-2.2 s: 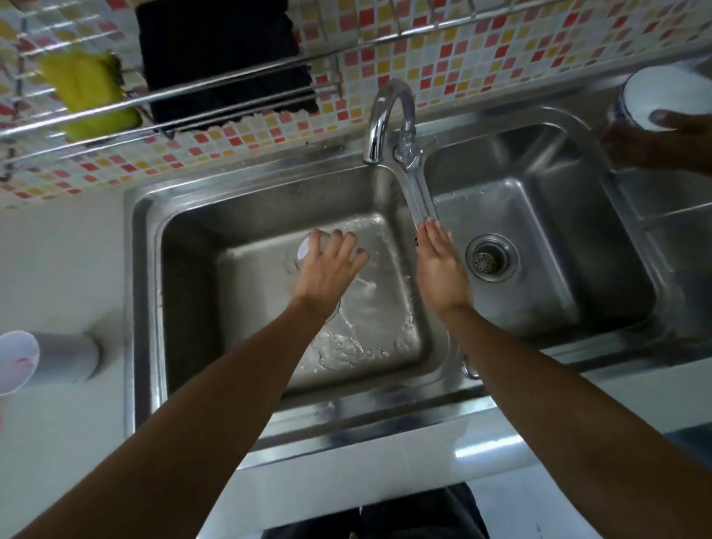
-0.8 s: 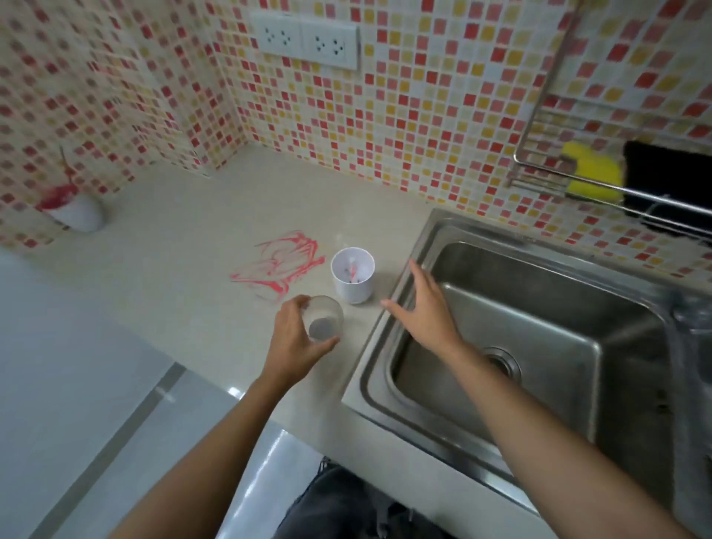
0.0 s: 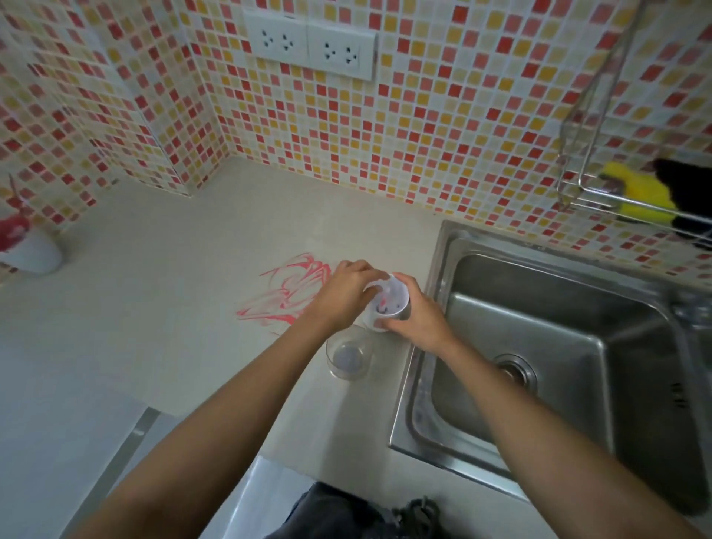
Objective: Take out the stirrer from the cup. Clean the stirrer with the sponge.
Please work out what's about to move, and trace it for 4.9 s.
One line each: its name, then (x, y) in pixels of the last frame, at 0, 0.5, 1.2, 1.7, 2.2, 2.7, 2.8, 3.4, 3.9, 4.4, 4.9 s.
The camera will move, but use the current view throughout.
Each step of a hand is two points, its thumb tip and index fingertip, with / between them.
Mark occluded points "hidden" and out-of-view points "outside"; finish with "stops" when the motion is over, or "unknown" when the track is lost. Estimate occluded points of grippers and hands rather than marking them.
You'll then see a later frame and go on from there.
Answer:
small white stirrer stick: (383, 300) (386, 296) (436, 248) (541, 250) (595, 256) (601, 254) (602, 256) (590, 258) (596, 266) (598, 263) (586, 269)
yellow sponge: (642, 193) (642, 193) (642, 193) (642, 143) (630, 271) (623, 268) (623, 271) (620, 279) (614, 271) (636, 273) (613, 272)
left hand: (373, 283)/(384, 276) (373, 293)/(382, 296) (421, 240)/(424, 232) (526, 245)/(527, 238) (591, 254)/(591, 249) (607, 252)/(607, 247) (607, 254)/(607, 249) (594, 248)/(587, 259) (601, 255)/(594, 271) (594, 260)/(590, 259) (590, 247)/(589, 275)
right hand: (372, 323)/(392, 274) (372, 321)/(396, 275) (615, 169)/(609, 148) (640, 155)/(635, 134) (635, 270)/(641, 243) (638, 262)/(636, 241) (634, 266)/(634, 244) (613, 277)/(628, 246) (601, 286)/(614, 260) (626, 280)/(636, 252) (598, 284)/(610, 255)

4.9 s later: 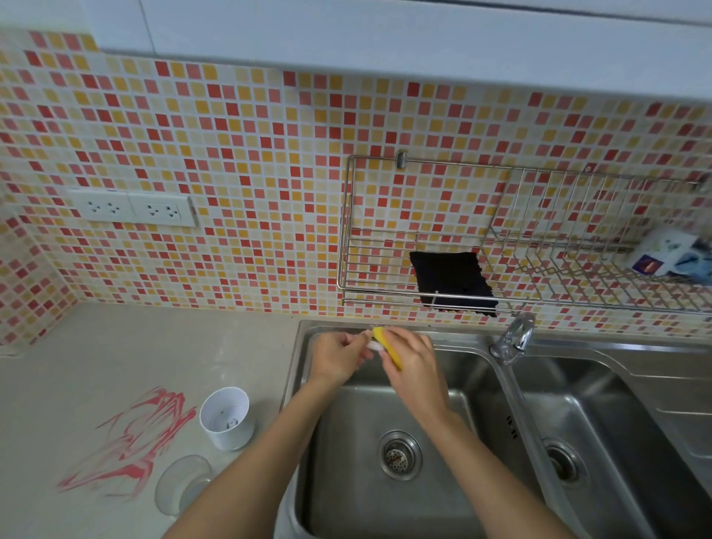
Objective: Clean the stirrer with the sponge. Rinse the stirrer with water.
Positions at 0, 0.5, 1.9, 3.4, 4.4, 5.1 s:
small white stirrer stick: (374, 346) (379, 352) (408, 352) (506, 370) (413, 387) (410, 396)
yellow sponge: (386, 345) (390, 348) (427, 348) (526, 382) (498, 413) (509, 398)
left hand: (368, 328)/(372, 350) (384, 352)/(377, 350) (397, 351)/(398, 352) (505, 364)/(504, 357) (408, 376)/(404, 369) (404, 386)/(398, 378)
right hand: (382, 356)/(382, 331) (388, 362)/(385, 344) (423, 358)/(423, 336) (527, 381)/(537, 366) (492, 376)/(485, 383) (506, 368)/(500, 373)

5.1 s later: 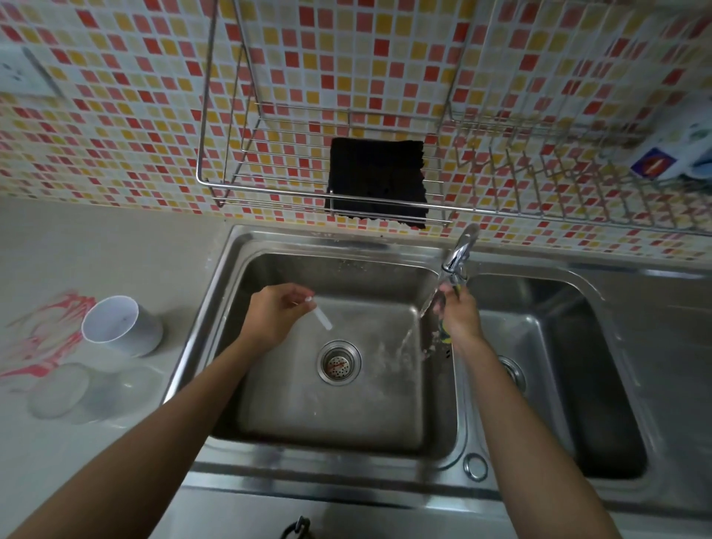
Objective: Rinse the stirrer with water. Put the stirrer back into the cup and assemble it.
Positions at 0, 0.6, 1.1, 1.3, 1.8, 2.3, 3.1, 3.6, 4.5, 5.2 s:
clear plastic cup: (71, 393) (71, 393) (71, 393) (71, 393) (71, 393) (71, 393) (71, 393) (71, 393) (87, 370) (72, 380)
white cup-shaped lid: (121, 326) (121, 326) (121, 326) (121, 326) (121, 326) (121, 326) (122, 326) (123, 323) (122, 352) (47, 358)
small white stirrer stick: (319, 315) (311, 302) (291, 345) (273, 344) (170, 250) (76, 254) (90, 320) (106, 324) (91, 359) hidden
yellow sponge: (444, 319) (456, 314) (401, 347) (390, 342) (258, 123) (272, 141) (288, 163) stops
left hand: (313, 304)/(310, 295) (307, 298)/(298, 295) (294, 352)/(288, 346) (276, 349)/(270, 343) (158, 241)/(153, 232) (77, 252)/(77, 247) (87, 308)/(94, 304) (98, 307)/(113, 300) (96, 400)/(86, 355) (100, 390)/(77, 338)
right hand: (447, 287)/(437, 293) (468, 280)/(457, 286) (393, 351)/(393, 354) (387, 351)/(386, 344) (245, 98)/(264, 100) (250, 139)/(265, 170) (93, 360)/(129, 308) (89, 354)/(129, 306) (127, 379)/(120, 324) (36, 390)/(35, 328)

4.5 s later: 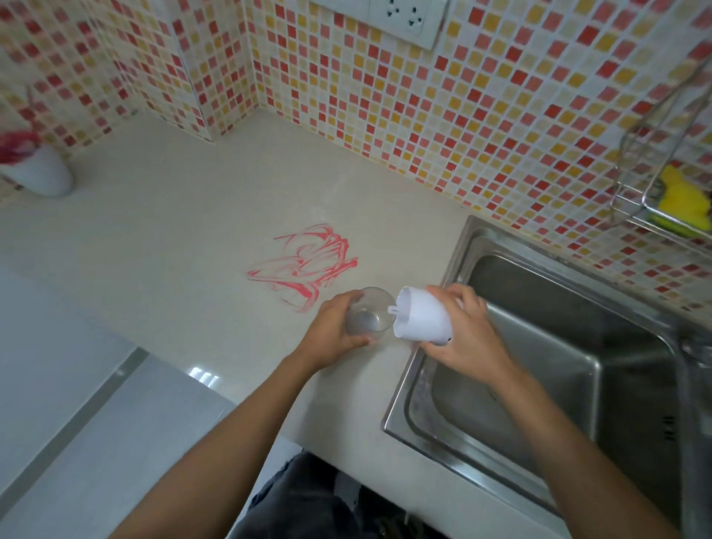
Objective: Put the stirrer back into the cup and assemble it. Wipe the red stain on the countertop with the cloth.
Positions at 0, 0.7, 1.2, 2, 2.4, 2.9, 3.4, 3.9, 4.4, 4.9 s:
white cup-shaped lid: (423, 316) (376, 299) (377, 295) (393, 308) (393, 308) (393, 308) (393, 308) (393, 308) (389, 296) (266, 174)
black cloth: outside outside outside outside outside outside outside (510, 336) (392, 379) (313, 365)
left hand: (372, 345)/(359, 296) (385, 339)/(358, 278) (381, 333)/(374, 287) (386, 277)/(365, 232) (607, 286)/(613, 232) outside outside (437, 301)/(410, 237) (388, 330)/(389, 278) (286, 208)/(260, 157)
right hand: (424, 342)/(429, 289) (359, 322)/(365, 265) (359, 305)/(384, 267) (454, 326)/(490, 297) (671, 310)/outside outside outside (559, 323)/(543, 306) (390, 366)/(397, 347) (279, 336)/(296, 314)

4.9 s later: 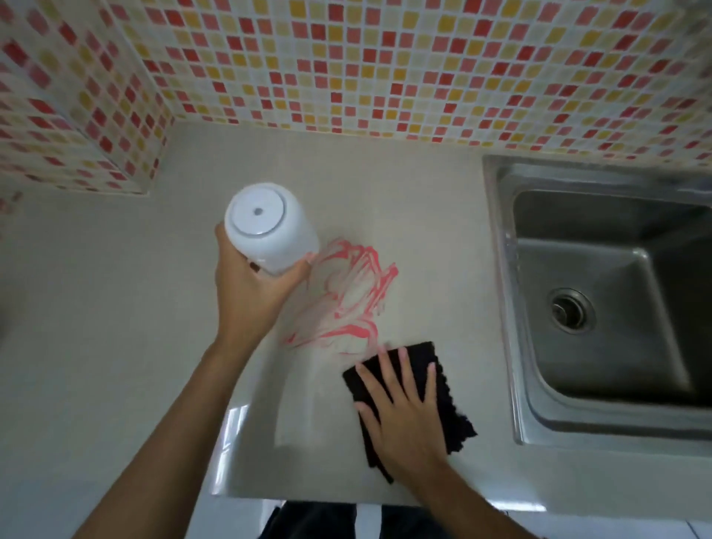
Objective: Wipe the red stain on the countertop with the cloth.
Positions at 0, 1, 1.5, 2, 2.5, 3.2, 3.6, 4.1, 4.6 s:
white cup-shaped lid: (268, 226) (205, 225) (198, 213) (185, 221) (182, 185) (224, 139) (233, 142) (211, 174) (212, 177)
black cloth: (407, 407) (381, 227) (354, 331) (341, 245) (322, 355) (419, 198) (309, 239) (404, 225) (460, 204)
left hand: (312, 257)/(246, 205) (251, 251)/(185, 209) (247, 241)/(176, 193) (235, 247)/(166, 203) (229, 211)/(153, 165) (267, 166)/(203, 122) (276, 171)/(213, 126) (259, 200)/(197, 160) (261, 204)/(192, 163)
right hand: (363, 400)/(364, 363) (342, 206)/(350, 188) (310, 315)/(327, 282) (299, 227)/(315, 202) (269, 353)/(282, 315) (383, 174)/(397, 152) (269, 231)/(273, 200) (371, 202)/(386, 180) (428, 186)/(439, 166)

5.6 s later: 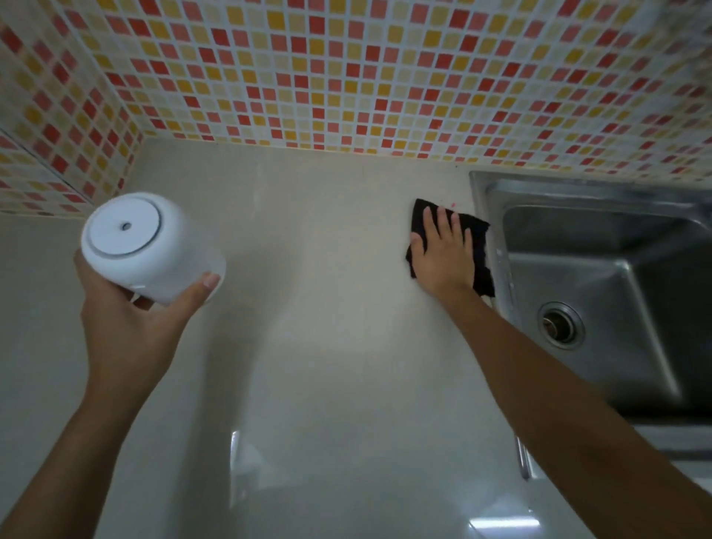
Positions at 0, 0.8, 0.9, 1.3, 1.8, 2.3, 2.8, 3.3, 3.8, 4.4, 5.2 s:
white cup-shaped lid: (148, 248) (268, 223) (274, 227) (292, 209) (261, 206) (288, 190) (285, 210) (186, 214) (216, 201) (274, 223) (388, 293)
black cloth: (449, 248) (375, 218) (410, 201) (464, 278) (439, 201) (486, 299) (463, 324) (443, 248) (402, 317) (387, 398) (489, 363)
left hand: (211, 276)/(138, 226) (318, 256)/(247, 195) (319, 259)/(254, 202) (334, 246)/(271, 183) (312, 236)/(245, 184) (331, 226)/(265, 169) (337, 246)/(265, 189) (247, 239)/(177, 201) (271, 239)/(187, 184) (317, 259)/(249, 202) (419, 324)/(371, 271)
right hand: (417, 235)/(430, 213) (344, 221)/(340, 197) (376, 196)/(380, 173) (439, 270)/(450, 248) (414, 192)/(426, 173) (458, 301)/(474, 275) (427, 316)/(440, 283) (412, 234)/(424, 210) (364, 318)/(369, 283) (348, 416)/(350, 368) (462, 360)/(464, 327)

